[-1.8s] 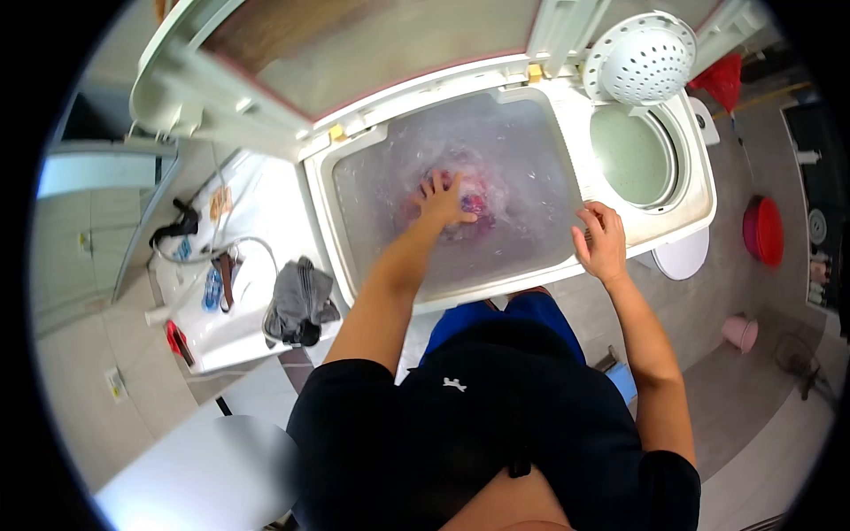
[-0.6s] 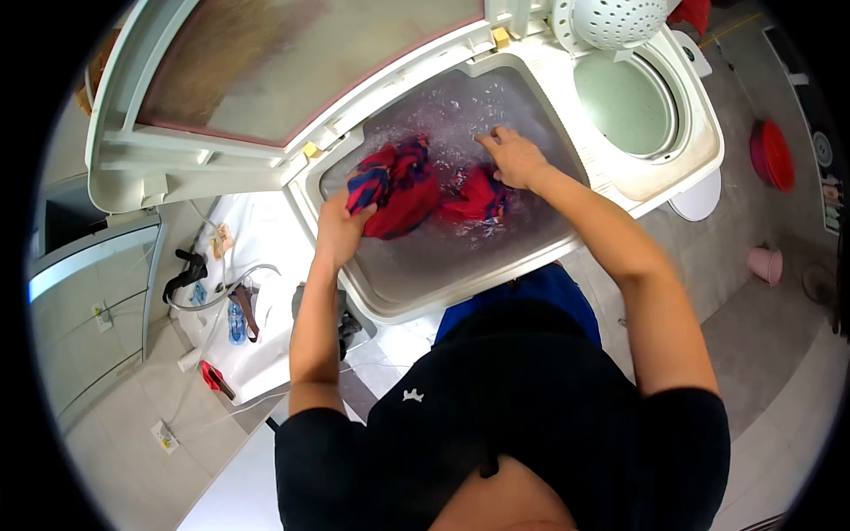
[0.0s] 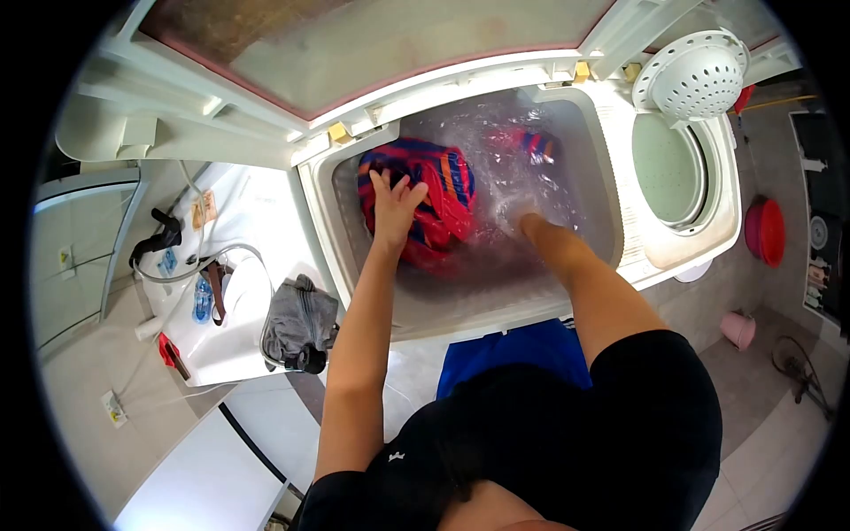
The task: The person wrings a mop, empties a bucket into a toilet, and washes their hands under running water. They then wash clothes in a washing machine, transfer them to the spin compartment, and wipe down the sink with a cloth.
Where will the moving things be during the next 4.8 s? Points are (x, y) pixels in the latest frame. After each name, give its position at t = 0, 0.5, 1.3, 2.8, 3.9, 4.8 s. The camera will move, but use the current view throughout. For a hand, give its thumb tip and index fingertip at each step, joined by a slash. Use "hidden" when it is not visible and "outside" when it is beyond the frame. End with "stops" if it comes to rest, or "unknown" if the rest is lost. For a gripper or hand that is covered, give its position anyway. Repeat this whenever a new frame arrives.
red and blue striped cloth: (428, 199) (504, 200) (608, 167) (589, 172) (552, 186) (564, 178)
left hand: (424, 188)/(395, 169) (544, 258)/(515, 192) (703, 192)/(711, 171) (683, 145)/(634, 145) (506, 173)/(527, 151) (513, 192)/(516, 207)
right hand: (521, 242)/(520, 231) (546, 202)/(537, 187) (741, 179)/(742, 176) (716, 161)/(705, 126) (538, 185)/(528, 163) (527, 155)/(509, 133)

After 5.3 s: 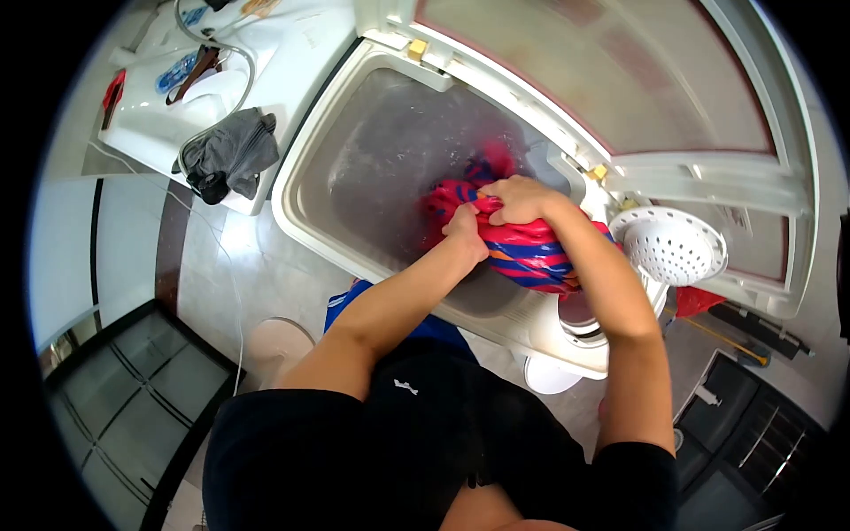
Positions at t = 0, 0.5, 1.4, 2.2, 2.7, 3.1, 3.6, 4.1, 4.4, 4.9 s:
red and blue striped cloth: (518, 236) (562, 246) (567, 271) (601, 284) (604, 289) (625, 296) (601, 288) (566, 275) (556, 270) (568, 274)
left hand: (484, 206)/(491, 207) (625, 314)/(609, 274) (531, 214)/(536, 205) (570, 238)/(552, 202) (579, 225)/(576, 206) (618, 306)/(638, 289) (579, 279)/(601, 259) (553, 263)/(571, 242) (545, 248)/(563, 236) (542, 276)/(561, 258)
right hand: (497, 225)/(486, 196) (633, 312)/(633, 284) (532, 249)/(521, 221) (604, 307)/(617, 286) (652, 287)/(652, 279) (608, 317)/(632, 283) (590, 310)/(615, 267) (565, 278)/(582, 250) (564, 266)/(575, 243) (564, 279)/(580, 250)

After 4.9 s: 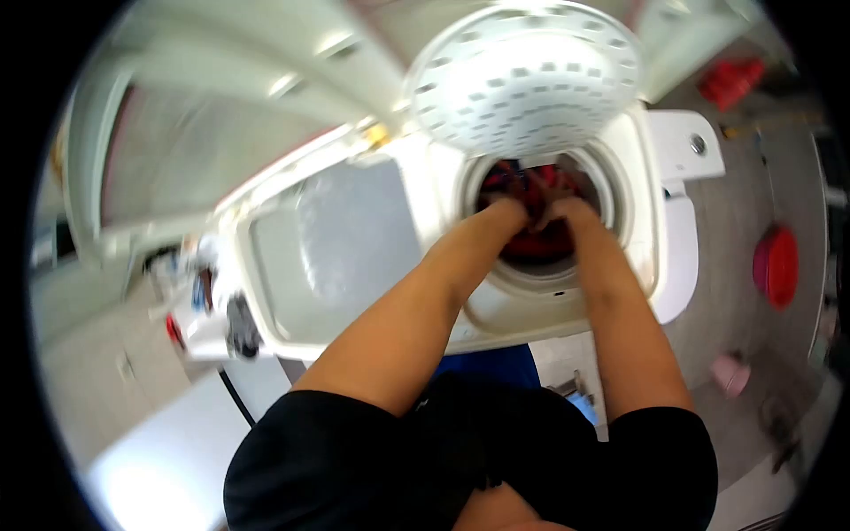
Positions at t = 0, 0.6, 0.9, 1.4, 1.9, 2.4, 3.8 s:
red and blue striped cloth: (531, 212) (525, 220) (530, 207) (518, 213) (497, 281) hidden hidden
white perforated inner lid: (523, 80) (523, 80) (523, 80) (523, 80) (559, 104) (543, 213) (555, 204)
small pink washer lid: (531, 20) (531, 20) (531, 20) (531, 20) (531, 20) (549, 11) (520, 236)
left hand: (509, 234)/(522, 197) (497, 272)/(500, 262) (498, 273)/(502, 259) (501, 270)/(507, 255) (551, 94)/(521, 54) (545, 317)/(561, 289) (318, 328)/(312, 320)
right hand: (534, 220)/(533, 172) (520, 226)/(521, 190) (522, 223)/(518, 186) (517, 222)/(512, 172) (601, 272)/(617, 238) unknown

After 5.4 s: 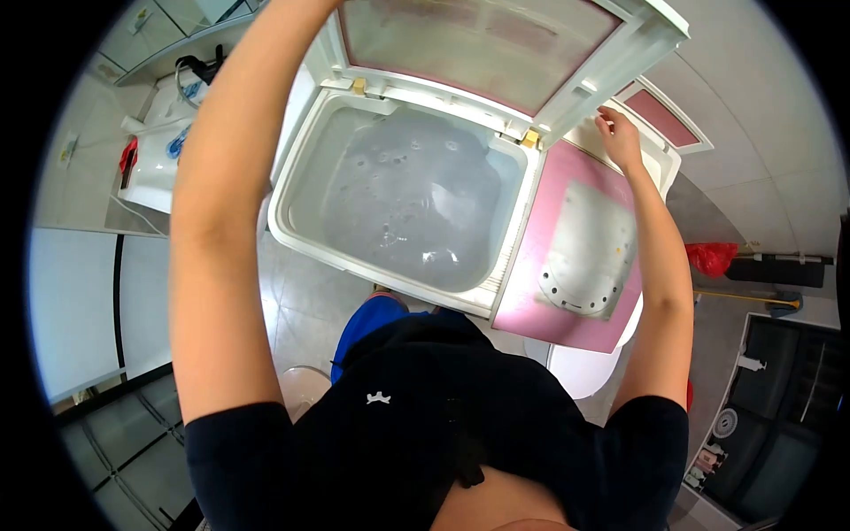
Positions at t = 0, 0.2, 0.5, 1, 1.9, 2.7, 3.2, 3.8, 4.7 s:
large pink washer lid: hidden (484, 43) (417, 162) (402, 169) (477, 25) (470, 27) stops
grey towel: (238, 189) (238, 189) (238, 189) (238, 189) (238, 189) (234, 179) (246, 163) (314, 265) (104, 209)

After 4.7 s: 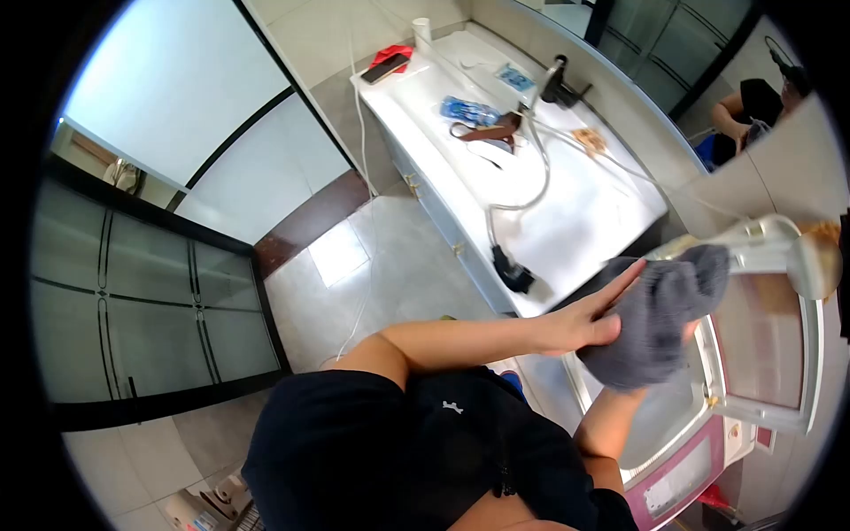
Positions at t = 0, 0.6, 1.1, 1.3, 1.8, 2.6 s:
grey towel: (651, 319) (554, 200) (562, 241) (559, 235) hidden hidden
grey power cord: (624, 169) (624, 169) (624, 169) (557, 141) outside (423, 39)
left hand: (617, 338)/(644, 261) (590, 214)/(587, 204) (409, 256)/(407, 232) (361, 249)/(354, 229) (292, 171)/(286, 153) (301, 264)/(286, 265)
right hand: (666, 307)/(675, 267) (602, 231)/(624, 218) (583, 237)/(601, 228) (618, 144)/(613, 139) outside outside

